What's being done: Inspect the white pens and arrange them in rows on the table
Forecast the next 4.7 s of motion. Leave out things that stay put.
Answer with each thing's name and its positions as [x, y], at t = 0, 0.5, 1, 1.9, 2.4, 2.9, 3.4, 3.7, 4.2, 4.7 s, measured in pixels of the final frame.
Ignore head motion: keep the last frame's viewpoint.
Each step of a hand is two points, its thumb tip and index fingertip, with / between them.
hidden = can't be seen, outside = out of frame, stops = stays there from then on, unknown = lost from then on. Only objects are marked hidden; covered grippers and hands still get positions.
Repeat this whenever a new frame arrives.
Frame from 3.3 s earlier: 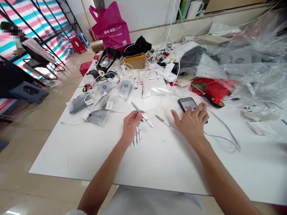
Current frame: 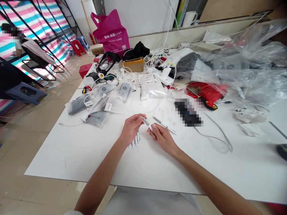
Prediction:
white pen with grey grip: [149, 125] [149, 126] [146, 128] [141, 128] stops
white pen with grey grip: [165, 126] [165, 126] [165, 126] [165, 126] [165, 126] [162, 124] [168, 116] [170, 118] [152, 130] [154, 126]
left hand: [142, 116]/[146, 118] [145, 118]/[145, 119] [140, 118]/[144, 122] [141, 117]/[145, 114] [144, 120]/[146, 115] [142, 123]/[142, 115] [140, 120]/[139, 112] [129, 111]/[129, 107] [148, 122]/[153, 120] [147, 120]/[148, 114]
right hand: [152, 126]/[150, 132] [148, 128]/[150, 130] [146, 135]/[144, 130] [142, 150]/[139, 141] [140, 144]/[140, 135] [155, 122]/[160, 120] [167, 116]/[167, 116] [166, 118]/[169, 118] [152, 126]/[151, 134] [154, 122]/[148, 129]

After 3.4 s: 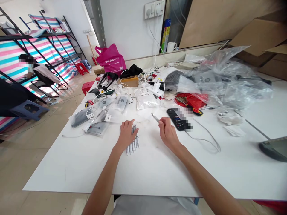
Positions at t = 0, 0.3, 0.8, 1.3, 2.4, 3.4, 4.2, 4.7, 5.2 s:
white pen with grey grip: [160, 122] [162, 123] [146, 134] [149, 131] [144, 130] [140, 125] [144, 129] stops
left hand: [137, 128]/[135, 120] [126, 119]/[126, 116] [142, 127]/[147, 126] [142, 126]/[143, 121] [140, 124]/[136, 125] [128, 118]/[127, 119] [141, 124]/[139, 124] [145, 128]/[146, 128] [144, 128]/[146, 128]
right hand: [158, 122]/[159, 123] [158, 124]/[161, 124] [146, 131]/[146, 139] [148, 128]/[144, 135] [144, 134]/[148, 135] [147, 130]/[146, 127] [145, 133]/[146, 131] [146, 132]/[147, 135] [147, 130]/[148, 137]

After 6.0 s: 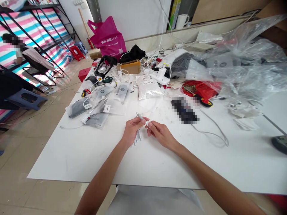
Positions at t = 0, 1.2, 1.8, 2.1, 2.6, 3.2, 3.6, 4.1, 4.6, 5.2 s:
white pen with grey grip: [138, 129] [138, 129] [138, 129] [138, 129] [139, 127] [141, 125] [142, 124] stops
white pen with grey grip: [128, 136] [128, 136] [128, 136] [128, 136] [130, 133] [131, 132] [132, 131] stops
bunch of white pens: [137, 137] [137, 137] [137, 137] [137, 137] [135, 131] [138, 130] [138, 129] [137, 126] stops
left hand: [146, 120]/[148, 121] [141, 119]/[148, 123] [142, 118]/[142, 115] [136, 117]/[136, 113] [132, 131]/[132, 126] [143, 130]/[144, 117] [142, 127]/[143, 117] [125, 117]/[128, 114] [123, 116]/[124, 114] [134, 124]/[128, 127]
right hand: [149, 124]/[148, 130] [144, 140]/[138, 137] [143, 141]/[139, 133] [145, 132]/[142, 127] [141, 136]/[138, 128] [146, 130]/[142, 122] [146, 128]/[142, 121] [154, 119]/[153, 120] [173, 103]/[175, 103] [188, 101]/[190, 103]

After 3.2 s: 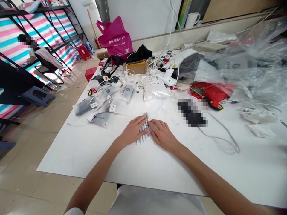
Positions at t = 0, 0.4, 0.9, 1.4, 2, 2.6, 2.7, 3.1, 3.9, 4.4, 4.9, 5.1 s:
white pen with grey grip: [136, 132] [137, 132] [138, 131] [138, 131] [138, 131] [138, 131] [138, 131] [138, 130] [134, 126] [137, 121] [166, 116] [168, 116]
left hand: [148, 131]/[149, 118] [147, 129]/[148, 118] [130, 117]/[133, 114] [129, 116]/[130, 114] [139, 125]/[133, 127] [143, 129]/[134, 129] [143, 129]/[134, 129] [140, 127]/[135, 129] [133, 121]/[131, 124] [133, 119]/[132, 120] [136, 119]/[137, 121] [133, 117]/[135, 119]
right hand: [151, 131]/[147, 123] [152, 129]/[148, 122] [160, 121]/[159, 122] [181, 105]/[182, 105] [196, 104]/[198, 106] [191, 105]/[193, 108] [189, 106]/[190, 109] [168, 119]/[175, 125] [167, 121]/[175, 127] [163, 124]/[163, 120] [166, 120]/[163, 120] [169, 119]/[165, 119]

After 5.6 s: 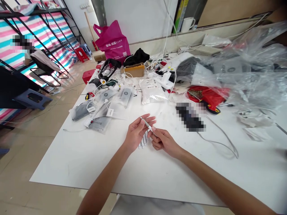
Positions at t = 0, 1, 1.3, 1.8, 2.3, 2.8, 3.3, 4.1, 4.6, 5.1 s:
left hand: [145, 121]/[149, 117] [149, 127]/[149, 123] [149, 126]/[146, 128] [150, 127]/[148, 126] [138, 119]/[139, 120] [141, 120]/[142, 123] [136, 118]/[137, 121] [153, 129]/[153, 129] stops
right hand: [152, 127]/[150, 137] [156, 132]/[153, 139] [154, 133]/[154, 134] [154, 134]/[155, 135] [157, 132]/[152, 128] [156, 132]/[151, 127] [156, 131]/[154, 129] [154, 134]/[155, 132] stops

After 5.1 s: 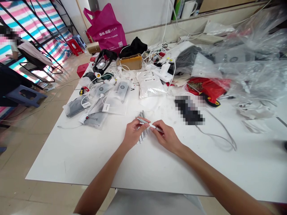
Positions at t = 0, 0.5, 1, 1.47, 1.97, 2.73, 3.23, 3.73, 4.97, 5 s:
white pen with grey grip: [150, 125] [151, 124] [149, 125] [143, 123] [146, 125] [146, 125] [160, 129] stops
white tissue: [257, 126] [257, 126] [257, 126] [257, 126] [257, 126] [257, 126] [257, 126] hidden [148, 171] [148, 171]
left hand: [149, 123]/[150, 124] [148, 123]/[149, 124] [145, 121]/[148, 122] [141, 119]/[148, 121] [144, 122]/[151, 128] [147, 122]/[150, 119] [137, 119]/[138, 115] [135, 117]/[135, 115] [135, 168]/[134, 179] [134, 168]/[133, 180]
right hand: [152, 128]/[152, 128] [151, 128]/[153, 126] [151, 128]/[152, 131] [145, 144]/[141, 138] [145, 145]/[141, 141] [143, 152]/[144, 140] [161, 141]/[160, 136] unknown

